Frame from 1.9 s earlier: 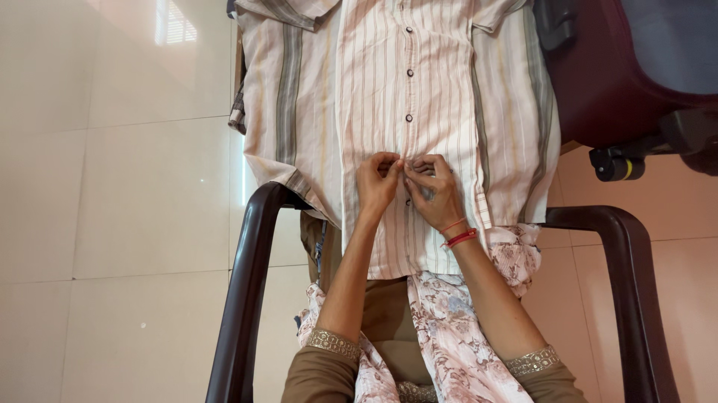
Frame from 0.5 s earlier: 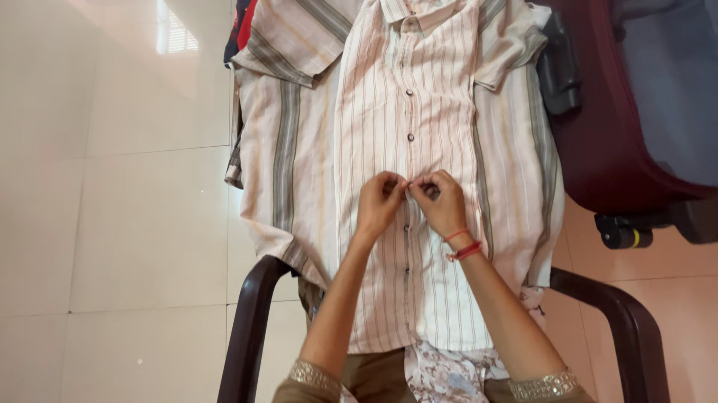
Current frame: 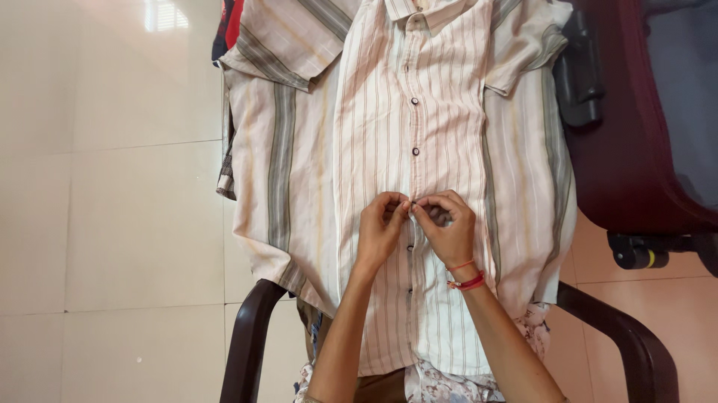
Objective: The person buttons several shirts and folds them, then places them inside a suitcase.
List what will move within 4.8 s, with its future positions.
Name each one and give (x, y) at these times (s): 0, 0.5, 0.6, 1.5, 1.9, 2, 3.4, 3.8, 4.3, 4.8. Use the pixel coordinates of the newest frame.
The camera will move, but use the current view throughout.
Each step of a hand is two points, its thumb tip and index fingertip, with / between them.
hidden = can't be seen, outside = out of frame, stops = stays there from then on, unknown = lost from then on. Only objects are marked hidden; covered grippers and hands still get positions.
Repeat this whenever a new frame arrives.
left hand: (407, 202)/(408, 202) (407, 203)/(408, 203) (407, 204)/(408, 202) (410, 153)/(405, 153) (414, 155)/(407, 156) (413, 155)/(407, 156) (413, 156)/(409, 155) (405, 116)/(401, 117) (411, 119)/(409, 123) (412, 119)/(409, 120)
right hand: (417, 207)/(420, 204) (418, 212)/(417, 204) (418, 213)/(416, 202) (417, 158)/(420, 150) (419, 157)/(422, 154) (420, 157)/(422, 153) (421, 167)/(419, 157) (430, 125)/(431, 117) (420, 119)/(423, 116) (419, 121)/(422, 116)

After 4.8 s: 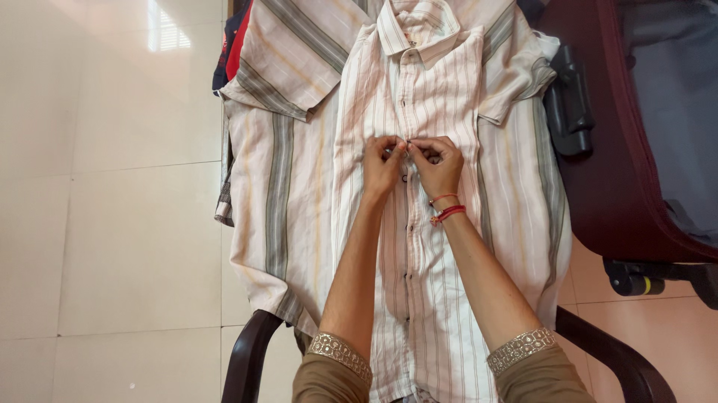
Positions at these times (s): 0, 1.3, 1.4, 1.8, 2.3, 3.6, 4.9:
white pinstriped long-sleeve shirt: (407, 222) (412, 225) (413, 230) (418, 269) (420, 276) (386, 295) (349, 378)
left hand: (404, 143)/(402, 144) (373, 153)/(365, 134) (387, 175)/(388, 159) (351, 245)/(355, 237) (381, 217)/(389, 196) (312, 287)/(280, 271) outside
right hand: (411, 147)/(414, 141) (462, 127)/(465, 110) (467, 133)/(463, 122) (513, 230)/(501, 229) (487, 222)/(463, 194) (430, 273)/(414, 262) (438, 370)/(399, 355)

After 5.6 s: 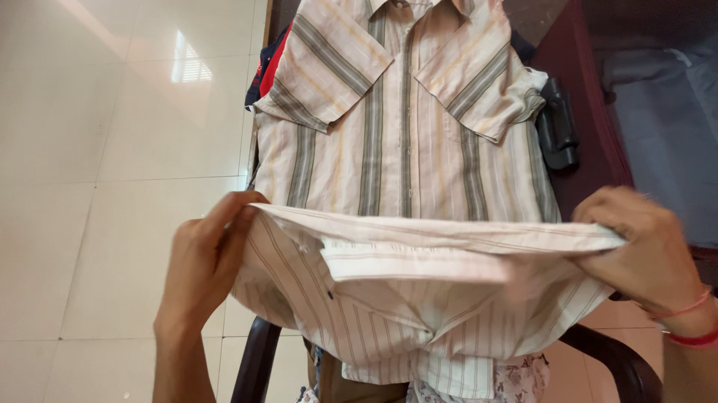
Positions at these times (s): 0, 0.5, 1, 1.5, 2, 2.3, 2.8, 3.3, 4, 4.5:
white pinstriped long-sleeve shirt: (421, 291) (424, 273) (420, 83) (423, 80) (418, 88) (419, 88) (414, 74) (425, 171) (424, 231) (427, 238)
short-sleeve shirt with wide grey stripes: (406, 168) (406, 168) (406, 168) (406, 168) (406, 168) (406, 168) (406, 168) (406, 168) (404, 50) (416, 88)
left hand: (256, 226)/(261, 211) (203, 160)/(235, 157) (359, 192)/(323, 136) (273, 148)/(270, 147) (330, 158)/(306, 148) (323, 132)/(317, 135) (296, 86)/(301, 73) (243, 303)/(258, 278) (337, 112)/(328, 87) (312, 67)/(307, 62)
right hand: (560, 251)/(573, 232) (609, 172)/(598, 165) (478, 184)/(507, 134) (541, 193)/(540, 176) (505, 183)/(502, 159) (510, 173)/(512, 161) (552, 134)/(555, 123) (646, 274)/(629, 267) (488, 130)/(504, 98) (500, 198)/(497, 196)

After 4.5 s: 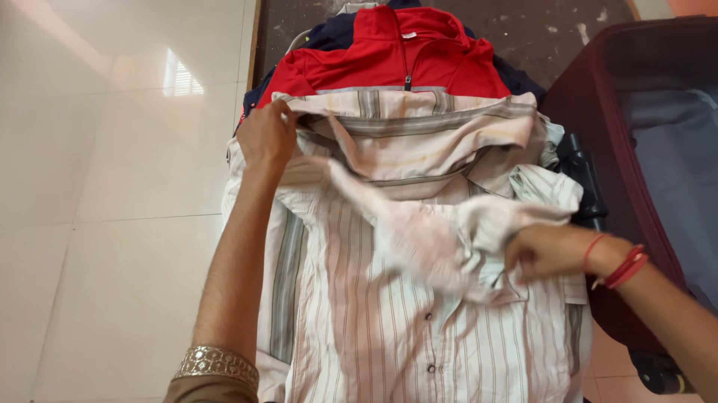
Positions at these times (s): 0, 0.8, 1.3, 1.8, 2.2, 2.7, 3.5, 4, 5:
white pinstriped long-sleeve shirt: (426, 308) (419, 263) (417, 272) (423, 226) (401, 163) (403, 181) (399, 209) (406, 204) (406, 180)
short-sleeve shirt with wide grey stripes: (409, 151) (398, 113) (254, 241) stops
left hand: (292, 117)/(287, 111) (306, 11)/outside (322, 226)/(340, 178) (274, 70)/(281, 76) (353, 107)/(320, 61) (325, 270)/(312, 271) (299, 312)/(272, 270) (445, 272)/(417, 231) (453, 272)/(429, 240)
right hand: (508, 266)/(503, 260) (524, 19)/outside (499, 193)/(490, 169) (562, 70)/(551, 61) (487, 86)/(514, 47) (509, 244)/(516, 244) (532, 329)/(559, 311) (464, 159)/(472, 138) (349, 74)/(387, 51)

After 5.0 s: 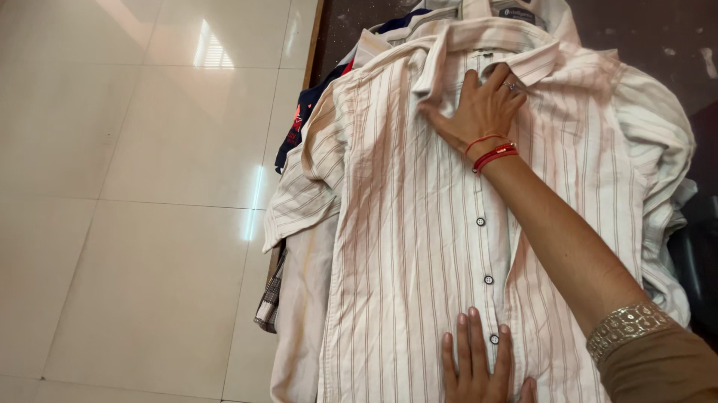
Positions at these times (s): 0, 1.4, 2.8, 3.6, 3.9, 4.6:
white pinstriped long-sleeve shirt: (482, 252) (490, 239) (469, 235) (468, 233) (475, 255) (482, 271)
left hand: (526, 372)/(500, 326) (521, 373)/(484, 329) (265, 219)/(258, 237) outside outside outside
right hand: (425, 110)/(473, 85) (520, 52)/(527, 41) (460, 294)/(482, 261) stops

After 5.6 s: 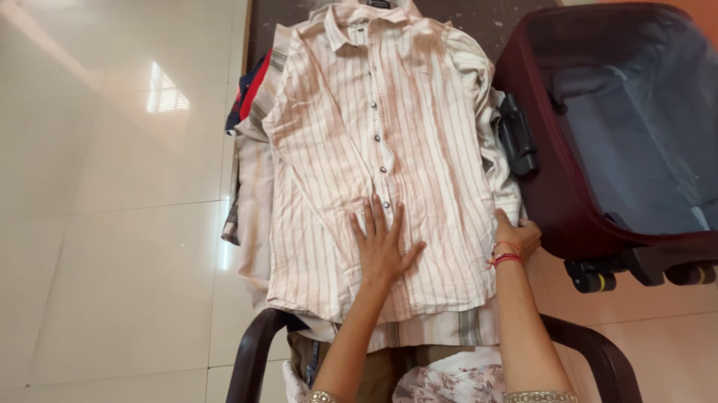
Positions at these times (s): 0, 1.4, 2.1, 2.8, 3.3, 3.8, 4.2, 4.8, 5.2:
left hand: (423, 242)/(398, 202) (425, 243)/(399, 204) (414, 251)/(400, 202) (314, 257)/(295, 245) (295, 275)/(274, 278) (274, 306)/(260, 275) (310, 246)/(285, 230) (409, 266)/(408, 263) (402, 256)/(398, 255)
right hand: (497, 211)/(516, 222) (655, 94)/(648, 46) (449, 288)/(407, 269) (486, 261)/(498, 225) (510, 264)/(512, 242) (516, 265)/(510, 258) (443, 272)/(442, 262) (429, 267)/(429, 260) (422, 269)/(421, 261)

